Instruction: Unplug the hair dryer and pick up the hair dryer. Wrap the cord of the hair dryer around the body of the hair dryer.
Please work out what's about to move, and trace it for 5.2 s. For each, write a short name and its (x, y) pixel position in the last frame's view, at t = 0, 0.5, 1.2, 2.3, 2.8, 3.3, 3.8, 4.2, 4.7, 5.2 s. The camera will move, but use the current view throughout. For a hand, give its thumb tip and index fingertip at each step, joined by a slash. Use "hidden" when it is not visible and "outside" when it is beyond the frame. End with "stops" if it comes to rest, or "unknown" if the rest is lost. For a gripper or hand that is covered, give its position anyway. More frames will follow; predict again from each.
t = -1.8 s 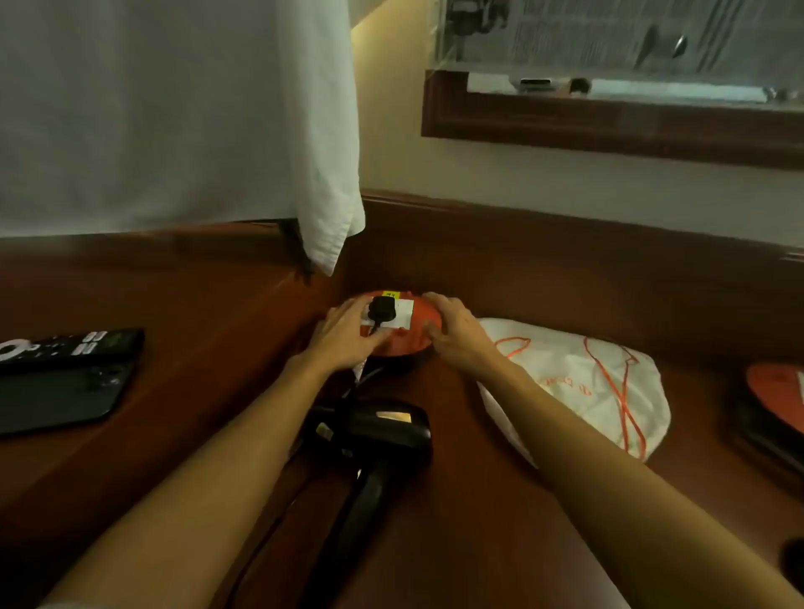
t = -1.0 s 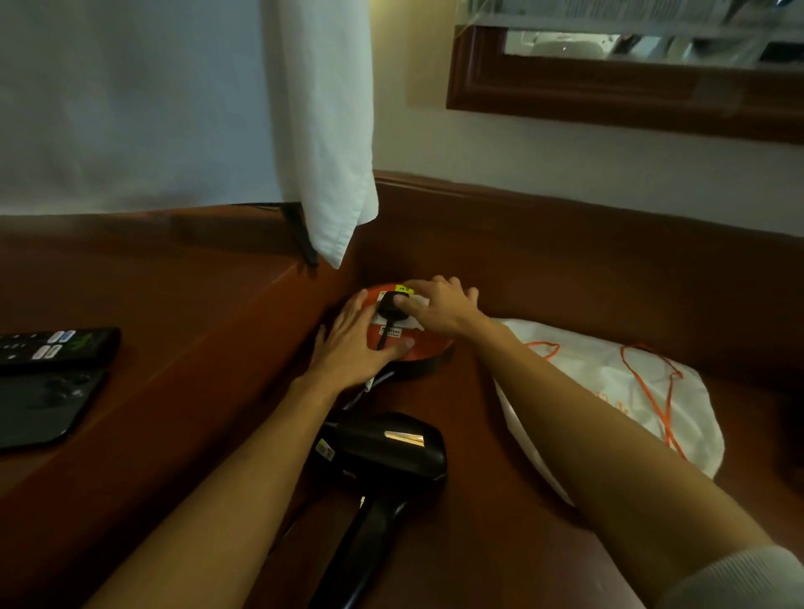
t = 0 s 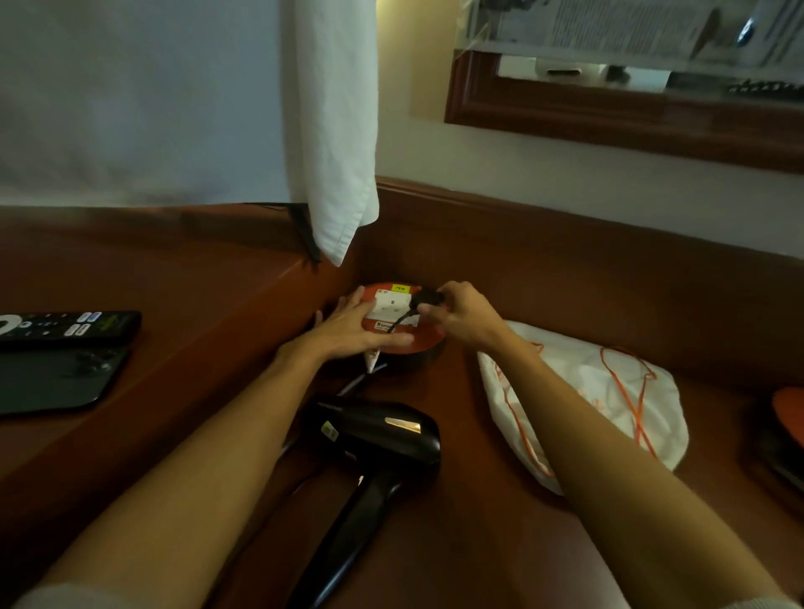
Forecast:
black hair dryer: (381, 446) (383, 442) (454, 405) (617, 374) (540, 401) (538, 411) (489, 454) (461, 519) (474, 551) (476, 560)
black power cord with plug: (426, 301) (473, 389) outside outside outside outside outside outside outside outside
left hand: (410, 338)/(378, 298) (386, 467)/(377, 443) (463, 530)/(447, 503) (650, 510)/(641, 455) (587, 532)/(566, 493) outside outside (562, 603)/(569, 543) (569, 600)/(568, 572) outside/(570, 572)
right hand: (421, 306)/(434, 301) (456, 378)/(483, 399) (526, 579)/(514, 548) outside/(626, 595) (615, 578)/(584, 580) (614, 544)/(603, 530) (583, 576)/(587, 535) outside/(593, 569) outside outside

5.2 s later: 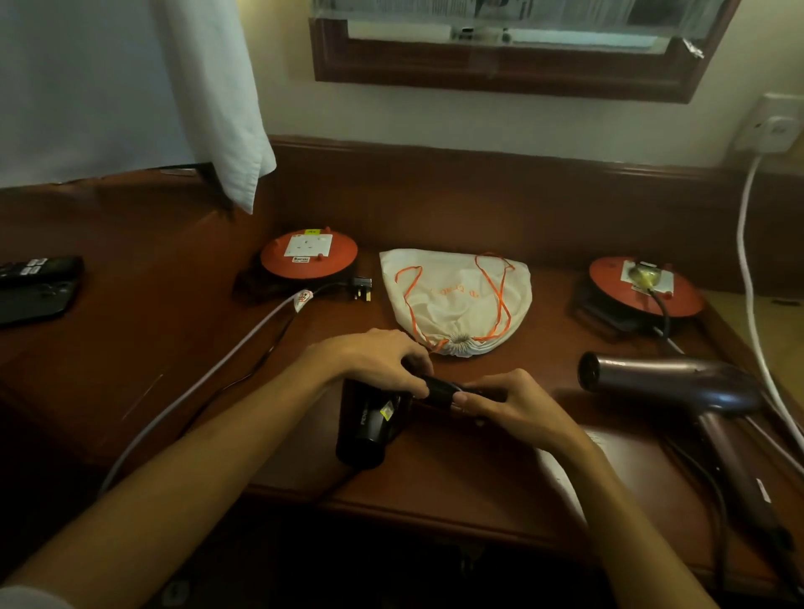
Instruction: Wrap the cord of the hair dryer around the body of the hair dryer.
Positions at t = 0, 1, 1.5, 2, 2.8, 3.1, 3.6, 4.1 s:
black hair dryer: (383, 397) (355, 350) (347, 372) (369, 402) (362, 394) (367, 389) (359, 383) (348, 378)
black power cord with plug: (433, 383) (378, 393) (455, 433) (441, 417) (434, 405) (417, 397) (399, 390) (385, 399)
left hand: (429, 389)/(434, 376) (373, 317)/(376, 319) (375, 341)/(378, 341) (406, 370)/(412, 354) (406, 370)/(413, 368) (388, 392)/(396, 363) (380, 368)/(377, 355) (371, 356)/(362, 348)
right hand: (455, 395)/(453, 399) (383, 402)/(384, 410) (445, 368)/(440, 382) (415, 362)/(398, 372) (410, 444)/(391, 408) (407, 441)/(391, 397) (398, 426)/(382, 386) (411, 412)/(394, 403)

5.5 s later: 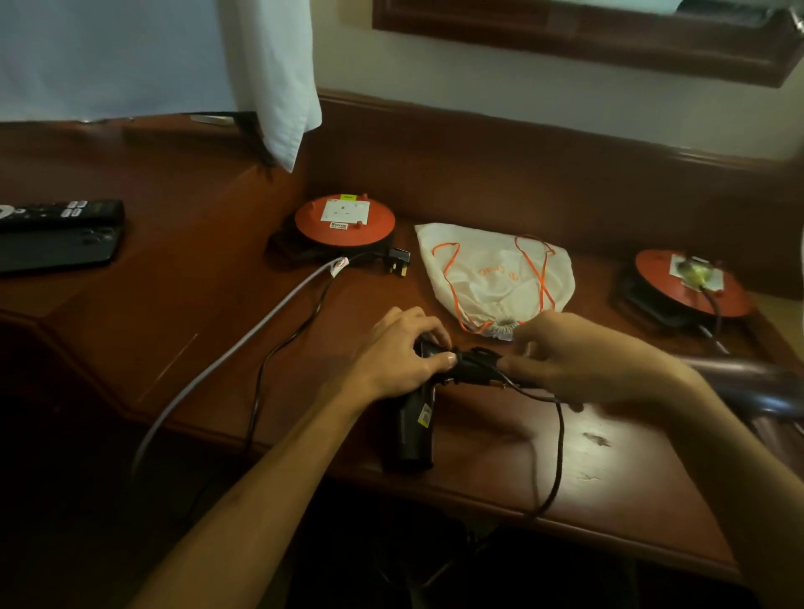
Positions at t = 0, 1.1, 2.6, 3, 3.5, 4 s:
black hair dryer: (427, 379) (427, 377) (415, 394) (417, 393) (406, 397) (398, 398)
black power cord with plug: (509, 382) (461, 393) (478, 384) (491, 397) (485, 401) (448, 392)
left hand: (456, 356)/(450, 348) (451, 349)/(454, 336) (453, 364)/(466, 351) (453, 368)/(468, 359) (444, 366)/(460, 360) (444, 365)/(445, 357)
right hand: (501, 361)/(517, 373) (464, 418)/(491, 441) (476, 369)/(472, 385) (507, 395)/(479, 395) (501, 403)/(472, 404) (463, 456)/(438, 384)

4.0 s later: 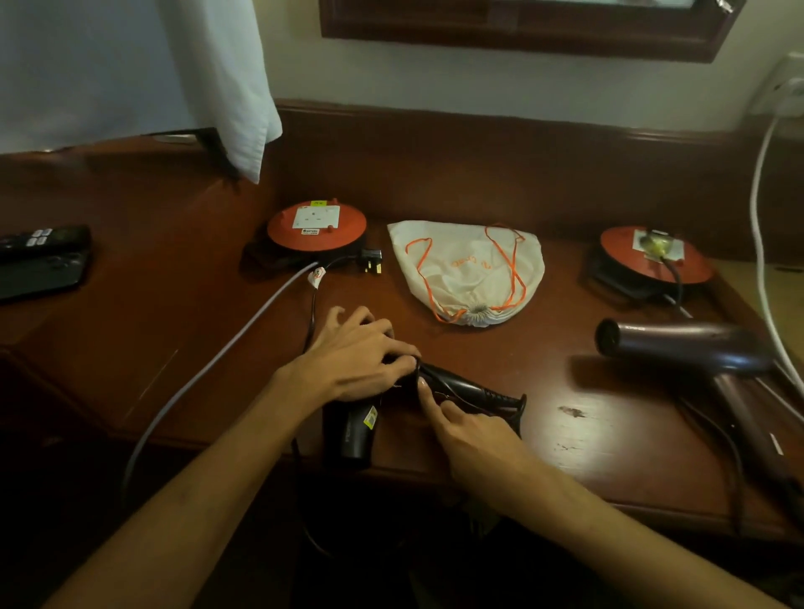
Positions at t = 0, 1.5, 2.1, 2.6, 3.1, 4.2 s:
black hair dryer: (377, 392) (360, 366) (376, 385) (379, 392) (372, 380) (360, 365)
black power cord with plug: (425, 380) (414, 346) (427, 366) (436, 358) (458, 369) (408, 381)
left hand: (417, 355)/(420, 348) (407, 378)/(403, 328) (426, 395)/(428, 360) (434, 399)/(427, 351) (419, 388)/(418, 347) (395, 339)/(397, 327)
right hand: (444, 441)/(414, 374) (415, 327)/(434, 335) (422, 357)/(430, 376) (456, 352)/(490, 366) (488, 372)/(459, 383) (436, 400)/(414, 375)

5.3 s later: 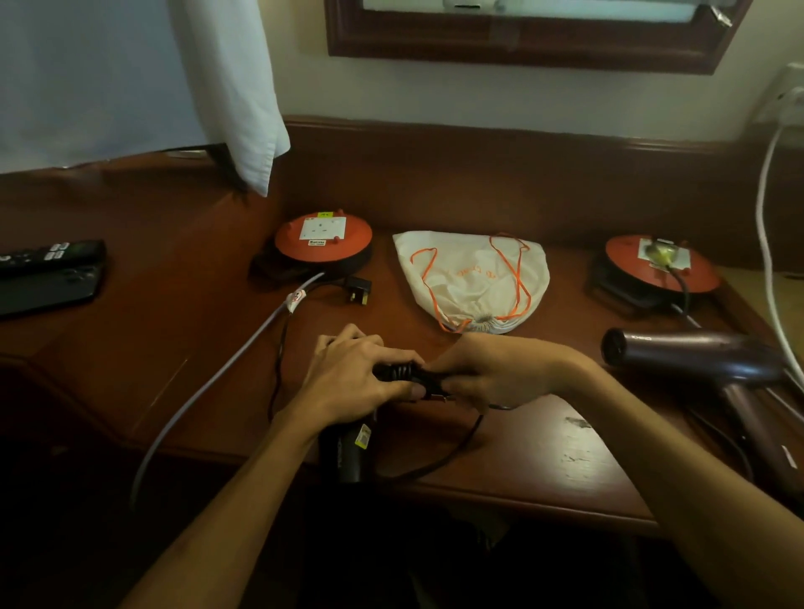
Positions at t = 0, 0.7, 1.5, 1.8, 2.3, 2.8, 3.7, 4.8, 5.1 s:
black hair dryer: (374, 392) (379, 403) (371, 378) (357, 373) (347, 374) (355, 390) (370, 401) (369, 367) (373, 369)
black power cord with plug: (427, 377) (444, 386) (426, 395) (413, 408) (410, 393) (414, 368) (418, 376) stops
left hand: (428, 381)/(427, 351) (433, 383)/(435, 363) (410, 351)/(416, 335) (400, 350)/(399, 334) (380, 358)/(385, 340) (411, 394)/(417, 340) (423, 389)/(424, 370) (398, 346)/(412, 332) (400, 347)/(414, 332)
right hand: (445, 380)/(437, 395) (458, 376)/(444, 367) (461, 416)/(432, 417) (419, 445)/(420, 446) (428, 392)/(456, 415) (408, 346)/(436, 366) (424, 364)/(431, 379) (454, 404)/(404, 368) (458, 399)/(414, 369)

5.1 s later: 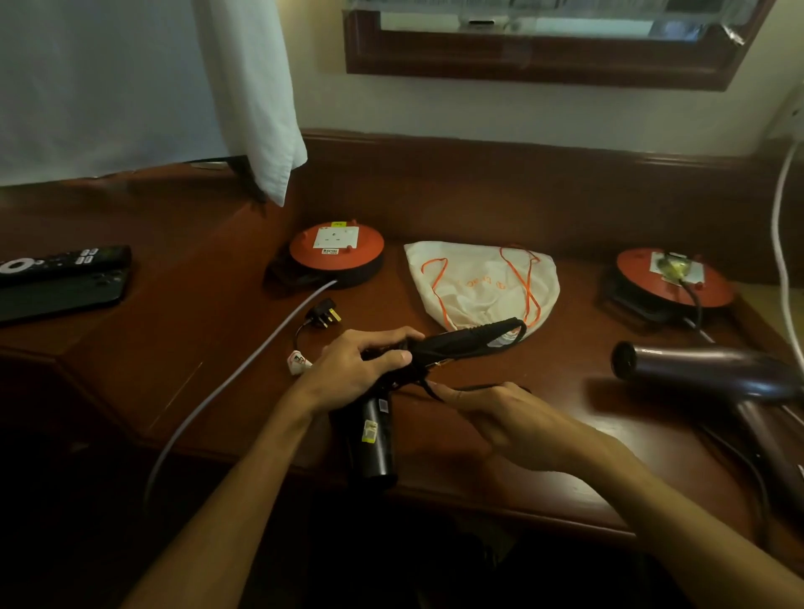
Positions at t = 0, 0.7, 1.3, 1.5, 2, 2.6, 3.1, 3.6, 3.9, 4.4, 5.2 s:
black hair dryer: (382, 375) (391, 394) (399, 395) (398, 395) (397, 399) (380, 386) (369, 384) (356, 394) (353, 390) (357, 390) (347, 379)
black power cord with plug: (428, 387) (426, 379) (443, 381) (452, 383) (449, 396) (425, 396) (421, 392) (403, 374) (395, 366) (401, 363) (398, 357)
left hand: (409, 354)/(423, 340) (448, 399)/(445, 362) (449, 389)/(449, 353) (450, 388)/(451, 356) (443, 388)/(458, 359) (429, 361)/(430, 353) (409, 354)/(414, 343) (407, 383)/(411, 357) (412, 396)/(399, 347) (421, 384)/(409, 340) (404, 356)/(406, 339)
right hand: (465, 408)/(423, 377) (460, 379)/(494, 384) (455, 380)/(463, 399) (470, 386)/(472, 387) (463, 412)/(475, 433) (458, 436)/(418, 383) (433, 403)/(449, 421) (420, 369)/(434, 368) (418, 338)/(417, 352) (407, 347)/(410, 355) (433, 375)/(391, 355)

